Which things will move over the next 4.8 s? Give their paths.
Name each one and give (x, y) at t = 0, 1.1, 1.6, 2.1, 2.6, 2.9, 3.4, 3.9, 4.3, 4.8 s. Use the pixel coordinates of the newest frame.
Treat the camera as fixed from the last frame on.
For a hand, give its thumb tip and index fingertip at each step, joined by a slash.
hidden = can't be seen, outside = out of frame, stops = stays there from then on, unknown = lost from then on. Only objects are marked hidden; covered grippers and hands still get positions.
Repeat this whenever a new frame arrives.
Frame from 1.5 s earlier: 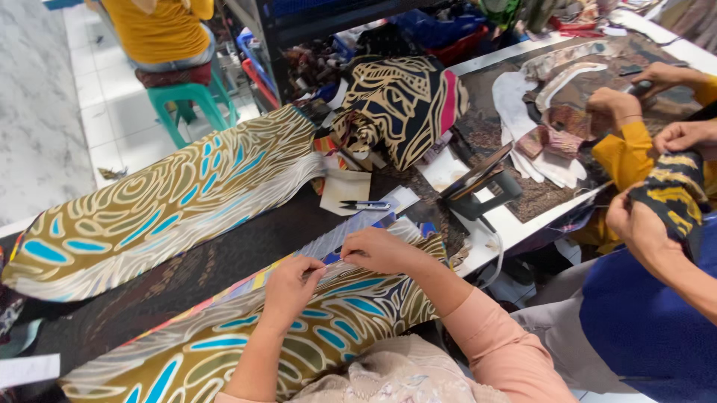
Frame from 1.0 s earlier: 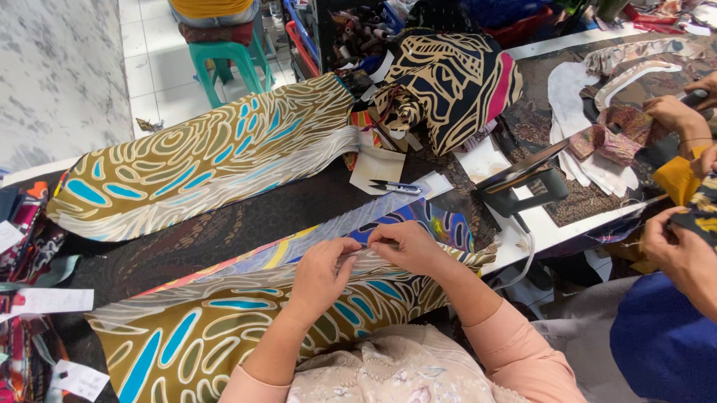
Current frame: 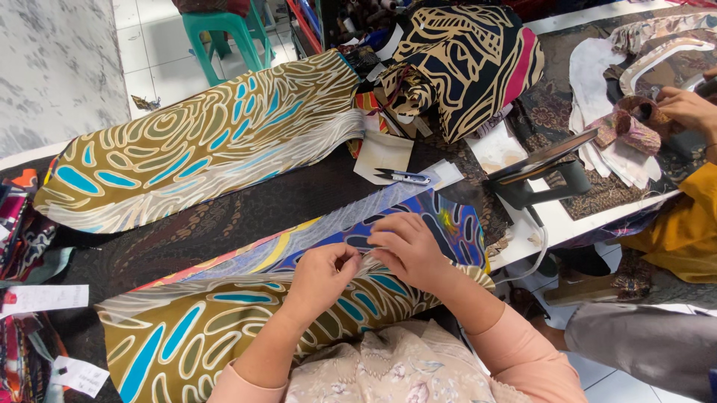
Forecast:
olive and turquoise patterned fabric panel: (263, 317) (268, 316) (263, 316) (261, 319) (257, 322) (256, 322) (263, 325) (287, 337) (282, 328) (214, 294)
thread snips: (402, 177) (402, 177) (396, 168) (379, 251) (381, 257) (377, 262) (401, 237) (402, 265) (451, 296) (434, 270)
left hand: (357, 261)/(357, 259) (365, 263)/(355, 253) (359, 269)/(355, 257) (359, 273)/(353, 261) (360, 280)/(355, 267) (361, 282)/(357, 269) (361, 280)/(352, 263) (296, 326)/(286, 286) (255, 344)/(254, 303) (47, 235)/(49, 221)
right hand: (373, 253)/(376, 242) (370, 264)/(371, 253) (406, 176)/(401, 163) (394, 254)/(391, 236) (398, 257)/(394, 243) (392, 264)/(388, 249) (401, 263)/(400, 224) (403, 278)/(390, 267) (445, 306)/(438, 303) (428, 275)/(426, 271)

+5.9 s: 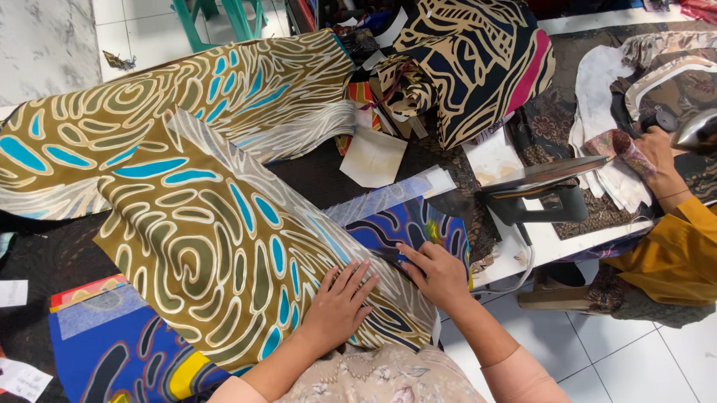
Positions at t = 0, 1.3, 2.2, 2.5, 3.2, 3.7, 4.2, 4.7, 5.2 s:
thread snips: (393, 256) (385, 253) (382, 253) (382, 254) (386, 253) (390, 255) (386, 258) stops
left hand: (370, 310)/(376, 275) (369, 306)/(374, 272) (367, 308)/(373, 274) (367, 307)/(373, 273) (366, 305)/(371, 273) (367, 296)/(369, 267) (368, 295)/(369, 266) (368, 296)/(364, 264) (369, 296)/(364, 263)
right hand: (403, 265)/(398, 246) (392, 261)/(388, 242) (388, 257)/(384, 241) (390, 258)/(386, 245) (390, 260)/(390, 243) (388, 262)/(391, 245) (389, 265)/(393, 252) (382, 271)/(385, 258) (386, 266)/(392, 260)

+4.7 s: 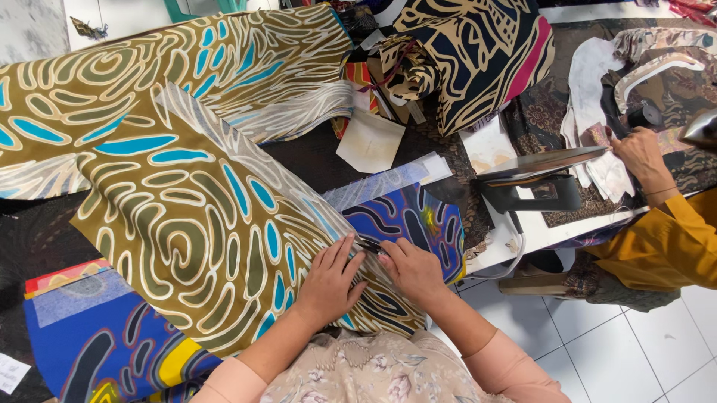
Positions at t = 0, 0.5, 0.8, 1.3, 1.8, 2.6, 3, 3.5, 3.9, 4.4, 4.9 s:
thread snips: (374, 246) (379, 247) (381, 247) (382, 248) (381, 247) (382, 246) (381, 246) (406, 213) stops
right hand: (380, 259)/(383, 246) (384, 254)/(390, 248) (384, 252)/(390, 248) (383, 254)/(390, 248) (384, 253)/(390, 247) (383, 251)/(389, 246) (385, 253)/(392, 246) (368, 239)/(368, 229) (366, 237)/(366, 232) (364, 234)/(366, 231) (362, 231)/(365, 230)

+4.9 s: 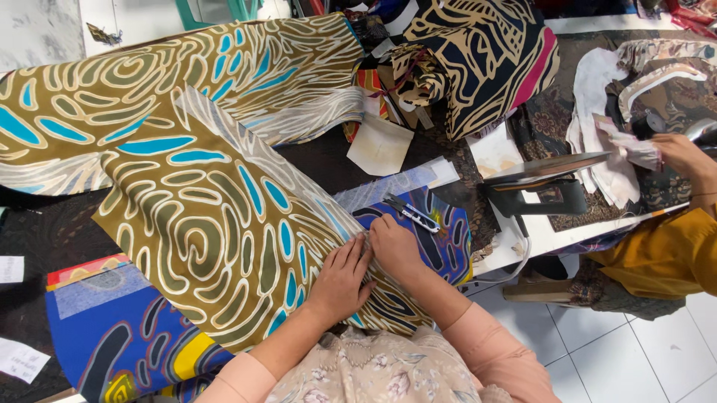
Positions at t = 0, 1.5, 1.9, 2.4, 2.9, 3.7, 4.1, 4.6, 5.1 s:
right hand: (371, 231)/(374, 230) (374, 233)/(373, 225) (371, 239)/(369, 230) (370, 235)/(369, 226) (368, 235)/(368, 227) (370, 237)/(370, 228) (378, 236)/(379, 230) (377, 225)/(377, 223) (363, 215)/(362, 220)

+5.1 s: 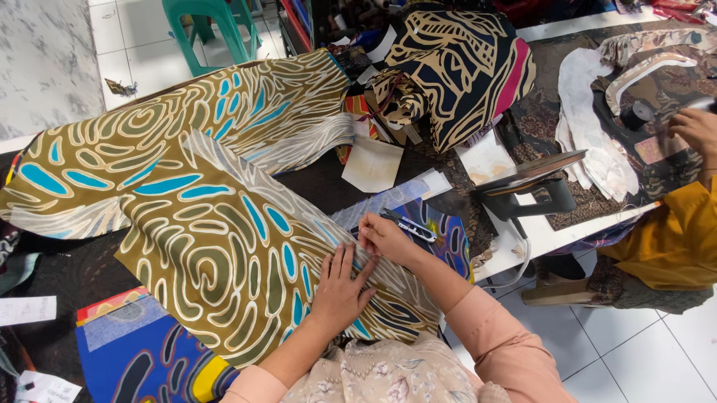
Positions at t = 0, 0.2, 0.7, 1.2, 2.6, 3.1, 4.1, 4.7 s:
left hand: (374, 289)/(375, 257) (374, 290)/(374, 257) (372, 284)/(366, 250) (374, 284)/(369, 250) (325, 248)/(315, 219) (346, 250)/(339, 231) (359, 277)/(358, 248) (359, 277)/(358, 249)
right hand: (361, 230)/(361, 235) (360, 211)/(360, 215) (364, 244)/(361, 237) (354, 218)/(354, 217) (445, 218)/(443, 221) (428, 268)/(424, 253) (364, 245)/(363, 237) (366, 245)/(364, 236)

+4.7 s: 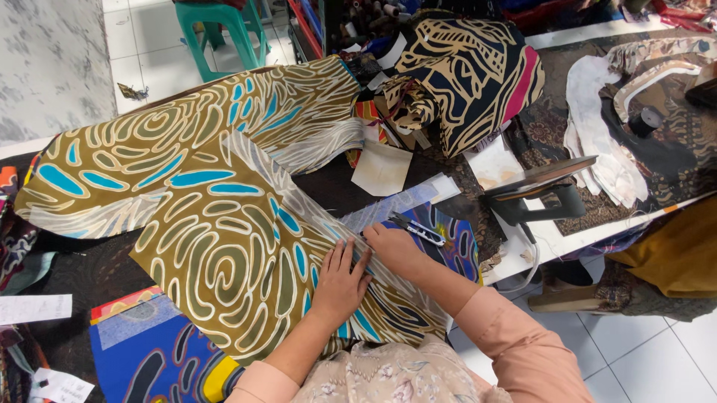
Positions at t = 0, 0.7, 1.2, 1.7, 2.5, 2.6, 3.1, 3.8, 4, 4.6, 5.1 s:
thread snips: (419, 229) (400, 241) (379, 249) (378, 249) (378, 246) (380, 247) (379, 247) (375, 246) (374, 246) (376, 245) (437, 236)
right hand: (375, 246)/(372, 237) (406, 245)/(410, 238) (384, 252)/(388, 249) (385, 251)/(389, 248) (385, 250)/(390, 247) (386, 250)/(390, 247) (385, 249)/(389, 247) (380, 247)/(386, 246) (380, 247)/(384, 246) (382, 247)/(387, 245) (384, 238)/(388, 223)

